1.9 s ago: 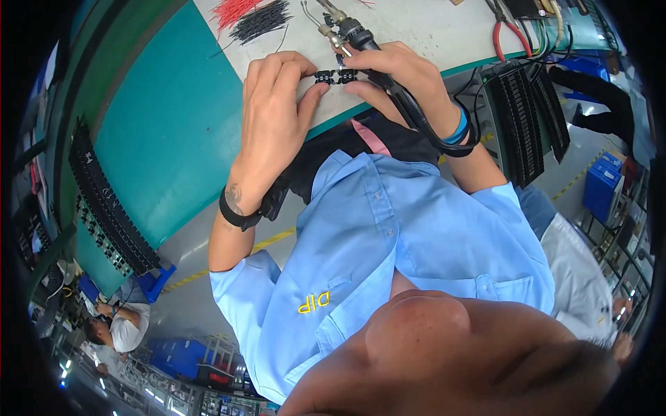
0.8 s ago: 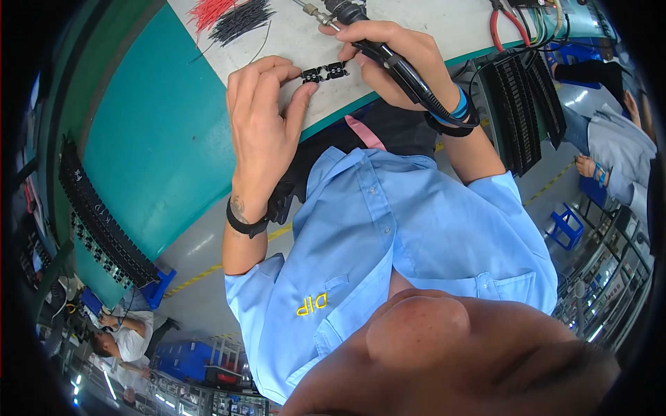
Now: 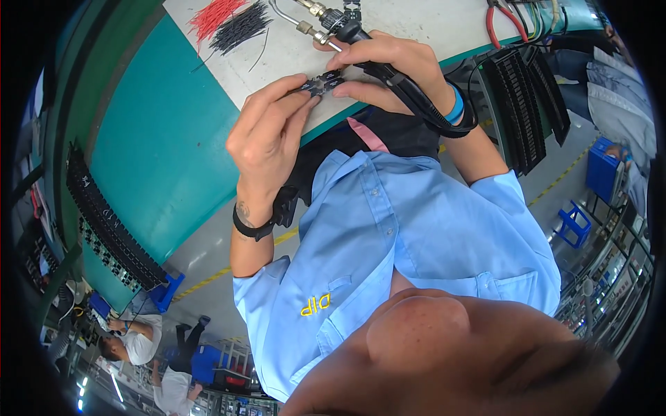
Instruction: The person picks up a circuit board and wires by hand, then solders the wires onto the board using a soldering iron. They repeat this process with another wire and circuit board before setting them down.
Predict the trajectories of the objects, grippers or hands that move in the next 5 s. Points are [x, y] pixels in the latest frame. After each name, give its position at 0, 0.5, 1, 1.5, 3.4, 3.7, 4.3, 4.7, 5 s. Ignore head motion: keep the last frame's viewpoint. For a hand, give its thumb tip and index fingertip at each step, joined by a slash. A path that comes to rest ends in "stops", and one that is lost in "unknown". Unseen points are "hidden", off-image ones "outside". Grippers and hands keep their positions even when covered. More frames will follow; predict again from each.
soldering iron: [362, 46] [360, 45] [362, 44] [363, 43] [362, 44] [361, 42] [350, 56] [426, 38] [417, 58]
small black circuit board: [324, 82] [318, 83] [319, 82] [319, 83] [317, 79] [316, 79] [322, 87] [380, 55] [380, 69]
left hand: [312, 104]/[301, 89] [316, 98]/[280, 72] [317, 98]/[281, 72] [316, 98]/[281, 73] [306, 96]/[277, 68] [307, 95]/[277, 67] [309, 100]/[282, 76] [294, 85]/[280, 60] outside
right hand: [340, 91]/[339, 57] [341, 92]/[339, 57] [340, 92]/[339, 56] [342, 94]/[341, 56] [338, 91]/[337, 56] [339, 90]/[341, 53] [328, 97]/[331, 63] [383, 63]/[406, 38] [389, 75]/[410, 53]

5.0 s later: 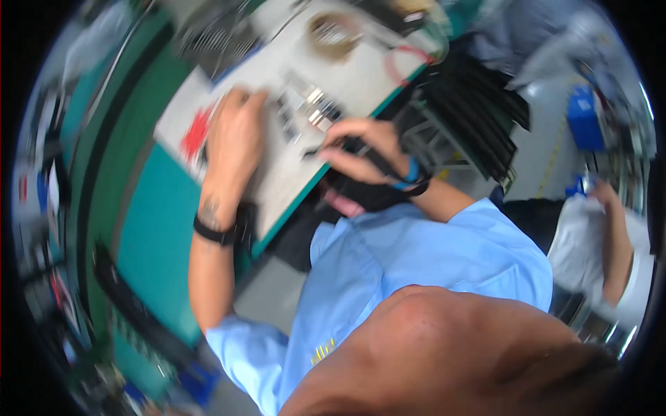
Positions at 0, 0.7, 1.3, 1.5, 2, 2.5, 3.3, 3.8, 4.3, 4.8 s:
soldering iron: [341, 131] [344, 130] [344, 133] [335, 128] [280, 126] [296, 111] stops
small black circuit board: [317, 151] [322, 148] [323, 150] [315, 147] [264, 147] [274, 141] stops
bundle of red wires: [196, 133] [196, 133] [196, 133] [196, 133] [196, 133] [196, 133] [195, 138] [198, 132] [199, 133] [187, 147]
left hand: [258, 112]/[262, 99] [242, 110]/[250, 101] [252, 104]/[238, 108] [247, 119]/[231, 122] [216, 174]/[212, 175] [204, 169]/[200, 166] [199, 137]/[189, 126] [197, 138]/[191, 127] [194, 139]/[191, 128] [181, 154]/[179, 147]
right hand: [328, 152]/[333, 130] [327, 158]/[331, 129] [326, 159]/[328, 130] [317, 156]/[322, 128] [269, 155]/[264, 125] [284, 145]/[280, 118] stops

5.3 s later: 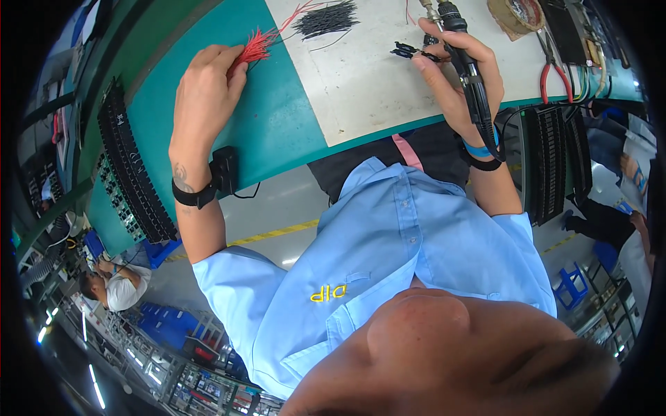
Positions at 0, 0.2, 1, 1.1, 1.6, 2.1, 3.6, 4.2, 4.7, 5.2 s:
soldering iron: [458, 37] [458, 37] [456, 38] [459, 38] [459, 37] hidden [450, 54] [443, 53] [438, 55] [438, 55]
small black circuit board: [414, 52] [414, 50] [412, 51] [414, 52] [415, 53] hidden [408, 55] [398, 52] [395, 54] [394, 55]
red and black wire pair: hidden hidden hidden hidden hidden hidden [335, 49] [350, 60] [343, 60] [342, 61]
left hand: [240, 66]/[239, 56] [255, 53]/[252, 40] [303, 65]/[296, 60] [271, 62]/[265, 53] [243, 72]/[234, 51] [231, 83]/[222, 84] [331, 55]/[327, 53] [362, 65]/[354, 64] [356, 60]/[351, 55] [357, 60]/[352, 55]

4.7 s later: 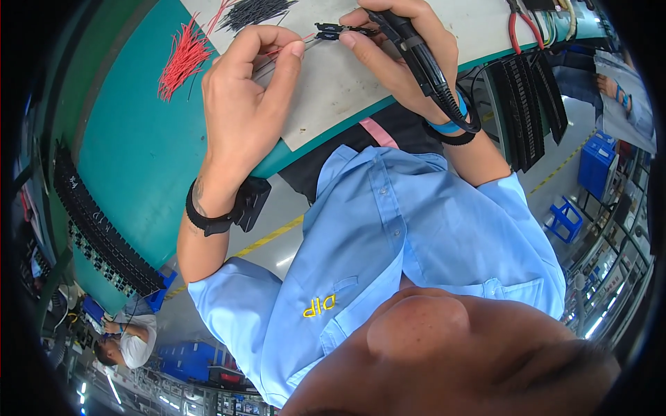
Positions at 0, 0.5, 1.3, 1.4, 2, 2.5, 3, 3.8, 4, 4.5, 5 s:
soldering iron: [393, 23] [392, 23] [388, 26] [388, 26] [383, 30] [378, 33] [378, 34] [376, 29] [372, 34] [362, 38] [406, 41]
small black circuit board: [341, 32] [340, 33] [335, 35] [335, 35] [335, 39] [331, 43] [329, 46] [334, 45] [329, 46] [323, 50] [310, 52]
red and black wire pair: [281, 53] [280, 55] [282, 60] [282, 61] [282, 63] [281, 63] [280, 65] [275, 57] [270, 57] [269, 58] [262, 62]
left hand: [296, 49]/[290, 45] [298, 49]/[291, 44] [296, 55]/[287, 56] [297, 54]/[286, 57] [294, 60]/[283, 59] [294, 60]/[281, 60] [294, 61]/[279, 62] [302, 52]/[295, 47] [300, 51]/[293, 45] [296, 46]/[290, 38] [281, 44]/[279, 39]
right hand: [347, 36]/outside [348, 38]/outside [344, 39]/outside [344, 39]/outside [342, 45]/[360, 5] [335, 58]/[354, 15] [332, 62]/[355, 15] [338, 66]/[352, 30] [335, 66]/[345, 37] [333, 73]/[342, 44] [374, 82]/[382, 41]

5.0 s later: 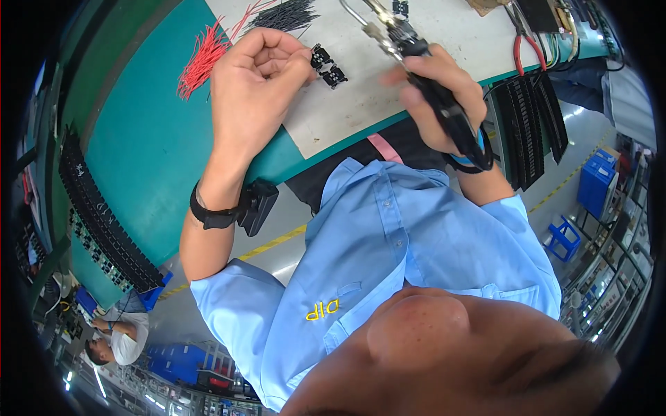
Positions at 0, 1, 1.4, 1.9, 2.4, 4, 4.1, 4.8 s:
soldering iron: [421, 62] [415, 96] [415, 96] [433, 85] [458, 49] [423, 33] [421, 34] [413, 29]
small black circuit board: [328, 66] [330, 71] [331, 71] [330, 71] [329, 70] [374, 38] stops
red and black wire pair: [281, 71] hidden hidden hidden hidden [328, 40] stops
left hand: [301, 56]/[299, 50] [299, 59]/[295, 42] [300, 61]/[295, 42] [308, 60]/[300, 44] [305, 58]/[298, 45] [267, 45]/[260, 33] [264, 47]/[259, 36] [201, 72]/[199, 67]
right hand: [388, 99]/[399, 61] [407, 126]/[408, 94] [407, 126]/[407, 95] [426, 108]/[431, 75] [429, 68]/[439, 38] [395, 48]/[403, 19] [394, 48]/[403, 20] [391, 52]/[401, 25]

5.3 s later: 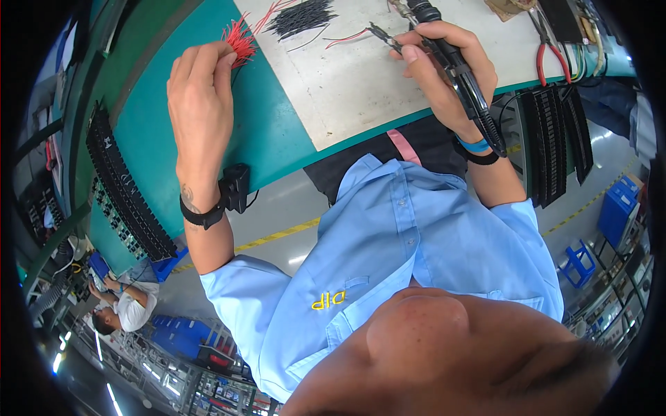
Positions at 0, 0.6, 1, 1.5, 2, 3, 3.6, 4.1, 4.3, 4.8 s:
soldering iron: [435, 33] [431, 36] [427, 38] [424, 38] [424, 38] [451, 39] [453, 43] stops
red and black wire pair: hidden hidden hidden hidden hidden [364, 37] [359, 56] stops
left hand: [230, 55]/[232, 49] [296, 44]/[298, 34] [300, 25]/[298, 10] [311, 15]/[309, 6] [316, 17]/[310, 11] [360, 41]/[357, 32] [377, 51]/[368, 41] [380, 51]/[371, 42] stops
right hand: [411, 52]/[420, 26] [403, 55]/[413, 28] [401, 55]/[410, 28] [398, 55]/[406, 30] [399, 55]/[408, 30] [414, 39]/[426, 17] [413, 40]/[428, 15] [416, 46]/[433, 20] [417, 56]/[435, 29] [408, 43]/[426, 16]

